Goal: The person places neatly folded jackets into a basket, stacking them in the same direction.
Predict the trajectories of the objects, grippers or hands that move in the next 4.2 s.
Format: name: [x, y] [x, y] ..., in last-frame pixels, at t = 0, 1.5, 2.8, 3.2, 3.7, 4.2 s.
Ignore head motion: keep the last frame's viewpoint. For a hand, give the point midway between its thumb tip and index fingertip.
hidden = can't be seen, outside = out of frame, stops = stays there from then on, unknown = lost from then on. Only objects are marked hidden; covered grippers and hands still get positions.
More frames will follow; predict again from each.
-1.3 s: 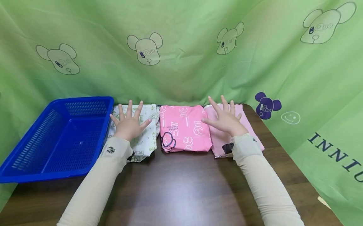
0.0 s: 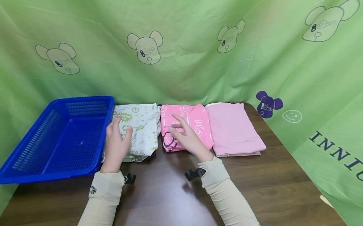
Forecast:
folded white jacket with green print: [135, 131] [133, 130] [134, 130] [135, 129] [136, 126] [137, 123]
left hand: [135, 121] [133, 135] [131, 132] [132, 131] [135, 129] [138, 127]
right hand: [181, 121] [157, 128] [157, 130] [157, 132] [157, 128] [159, 125]

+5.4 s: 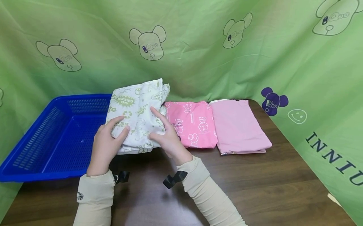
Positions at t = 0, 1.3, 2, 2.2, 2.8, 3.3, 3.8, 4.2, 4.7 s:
folded white jacket with green print: [136, 116] [111, 112] [79, 112] [74, 115] [69, 127] [67, 132] [73, 139] stops
left hand: [135, 122] [107, 117] [73, 118] [66, 120] [60, 128] [57, 132] [56, 134] [68, 138] [70, 133]
right hand: [159, 121] [138, 118] [107, 119] [101, 122] [95, 129] [96, 131] [98, 135] [106, 138] [121, 133]

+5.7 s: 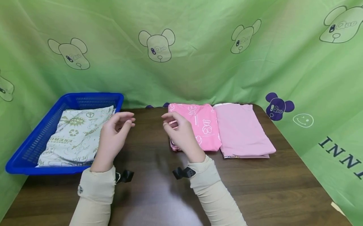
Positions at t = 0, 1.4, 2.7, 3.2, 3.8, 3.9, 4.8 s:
folded bright pink jacket with bear print: [194, 127] [194, 127] [189, 128] [188, 129] [184, 130] stops
left hand: [142, 117] [174, 127] [179, 134] [179, 133] [175, 133] stops
right hand: [172, 120] [219, 118] [215, 125] [214, 125] [209, 126] [208, 127] [206, 127]

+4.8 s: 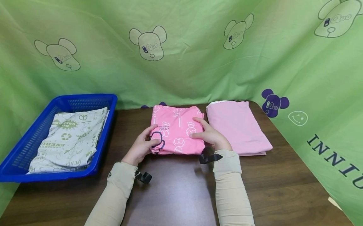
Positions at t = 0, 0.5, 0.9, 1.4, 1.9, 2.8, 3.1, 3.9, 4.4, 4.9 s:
folded bright pink jacket with bear print: [178, 129] [176, 128] [173, 124] [168, 122] [161, 118] [140, 112] [130, 113] [100, 116] [77, 121] [74, 128]
left hand: [168, 132] [165, 130] [162, 127] [156, 124] [148, 119] [125, 115] [113, 115] [80, 120] [56, 125] [57, 129]
right hand: [202, 127] [201, 125] [199, 123] [194, 120] [189, 117] [174, 117] [166, 121] [137, 121] [113, 128] [106, 134]

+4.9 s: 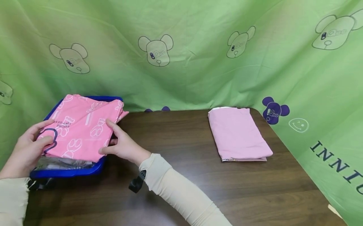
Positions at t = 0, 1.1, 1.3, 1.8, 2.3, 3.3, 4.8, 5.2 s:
folded bright pink jacket with bear print: [81, 128] [79, 136] [78, 136] [78, 137] [78, 136] stops
left hand: [64, 129] [61, 138] [60, 140] [59, 140] [59, 139] [83, 131] [170, 128] [189, 127]
right hand: [112, 135] [106, 144] [106, 144] [105, 142] [108, 140] [139, 134] [217, 119] [235, 117]

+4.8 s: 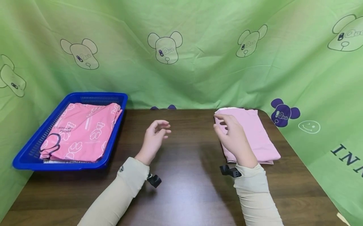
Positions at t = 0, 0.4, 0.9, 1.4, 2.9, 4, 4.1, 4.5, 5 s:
folded plain light pink jacket: [246, 135] [246, 135] [246, 135] [246, 135] [241, 135] [227, 135] [226, 135] [221, 133] [214, 131]
left hand: [177, 126] [196, 126] [214, 132] [226, 137] [230, 138] [220, 138] [219, 138] [214, 137] [207, 136]
right hand: [225, 120] [243, 118] [261, 119] [271, 127] [266, 134] [251, 136] [249, 136] [245, 135] [238, 132]

